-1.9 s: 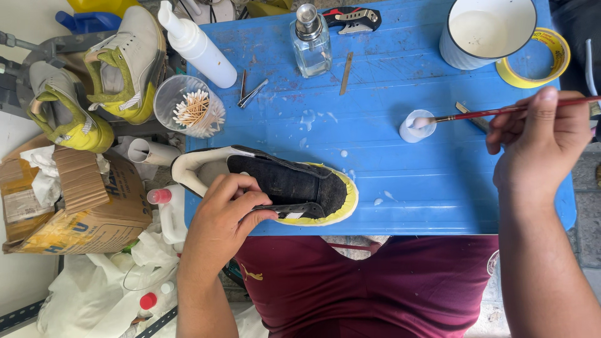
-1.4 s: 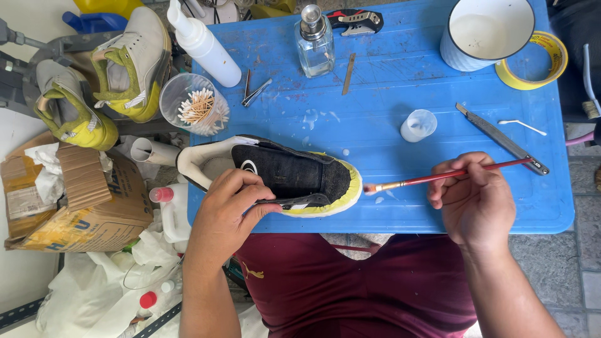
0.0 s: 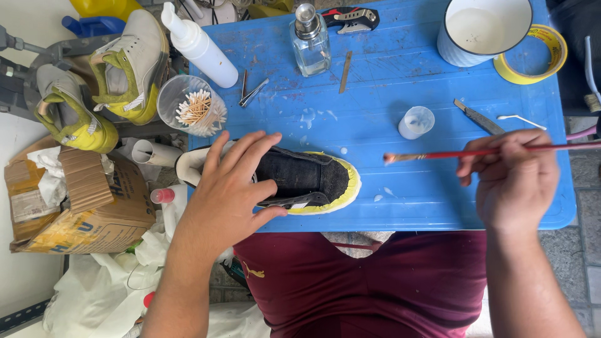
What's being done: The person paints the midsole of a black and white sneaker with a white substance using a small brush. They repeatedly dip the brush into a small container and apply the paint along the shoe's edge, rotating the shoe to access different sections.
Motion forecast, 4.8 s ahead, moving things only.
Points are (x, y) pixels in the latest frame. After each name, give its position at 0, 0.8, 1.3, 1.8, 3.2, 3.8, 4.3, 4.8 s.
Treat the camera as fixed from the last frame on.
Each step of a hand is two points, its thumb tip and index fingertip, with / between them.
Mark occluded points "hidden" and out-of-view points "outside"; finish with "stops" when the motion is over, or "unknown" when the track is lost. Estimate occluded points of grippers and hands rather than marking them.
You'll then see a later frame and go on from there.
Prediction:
black sneaker with white stripes and yellow tape: (274, 177) (269, 178) (266, 168) (265, 168) (265, 180) (267, 185) (267, 180) (265, 178)
red-handled paintbrush: (490, 151) (487, 118) (509, 114) (448, 137) (444, 128) (440, 134) (436, 132) (434, 131)
left hand: (285, 220)/(267, 201) (281, 214)/(264, 194) (269, 197)/(257, 180) (268, 200)/(255, 181) (270, 214)/(256, 195) (274, 226)/(259, 210) (275, 218)/(260, 207) (269, 209)/(264, 208)
right hand: (512, 146)/(502, 155) (476, 104)/(477, 122) (543, 101)/(525, 117) (477, 123)/(457, 129) (461, 119)/(448, 119) (459, 124)/(445, 124) (460, 118)/(447, 123) (459, 118)/(446, 121)

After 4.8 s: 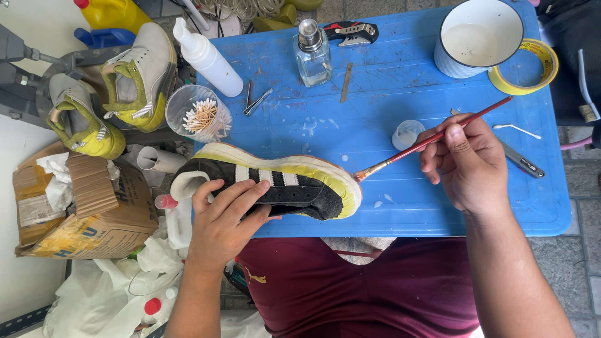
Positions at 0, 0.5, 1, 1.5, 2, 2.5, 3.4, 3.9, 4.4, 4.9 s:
red-handled paintbrush: (434, 138) (442, 148) (496, 127) (473, 115) (485, 110) (481, 122) (459, 136) (431, 154) (438, 156) (441, 154)
left hand: (273, 213)/(267, 212) (268, 209)/(263, 208) (272, 208)/(263, 202) stops
right hand: (457, 126)/(445, 129) (465, 140)/(452, 148) (482, 121)/(493, 125) (454, 112)/(472, 121) (480, 102)/(488, 114) (468, 117)/(477, 118) (485, 125)/(472, 135) (458, 144)/(447, 147) (464, 146)/(455, 142) (458, 146)/(461, 145)

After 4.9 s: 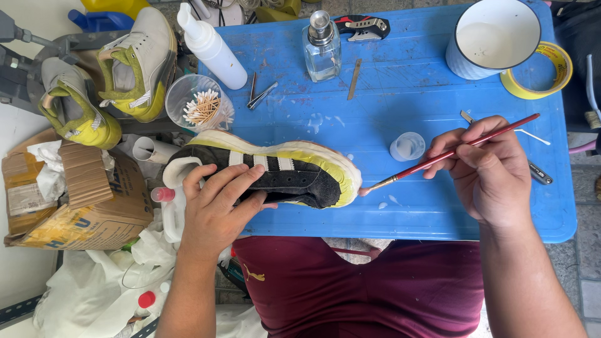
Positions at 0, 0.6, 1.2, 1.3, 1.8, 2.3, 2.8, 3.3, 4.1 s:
red-handled paintbrush: (450, 153) (463, 150) (463, 156) (464, 156) (463, 162) (452, 154) (453, 164) (460, 156) (457, 141)
left hand: (272, 205)/(263, 199) (271, 205)/(263, 199) (271, 206)/(261, 197) (272, 205)/(260, 195) (274, 198)/(259, 181) stops
right hand: (467, 146)/(471, 145) (482, 142)/(485, 144) (478, 152)/(483, 151) (477, 152)/(484, 153) (475, 159)/(485, 158) (465, 153)/(472, 149) (462, 163)/(473, 157) (463, 157)/(476, 151) (462, 141)/(472, 139)

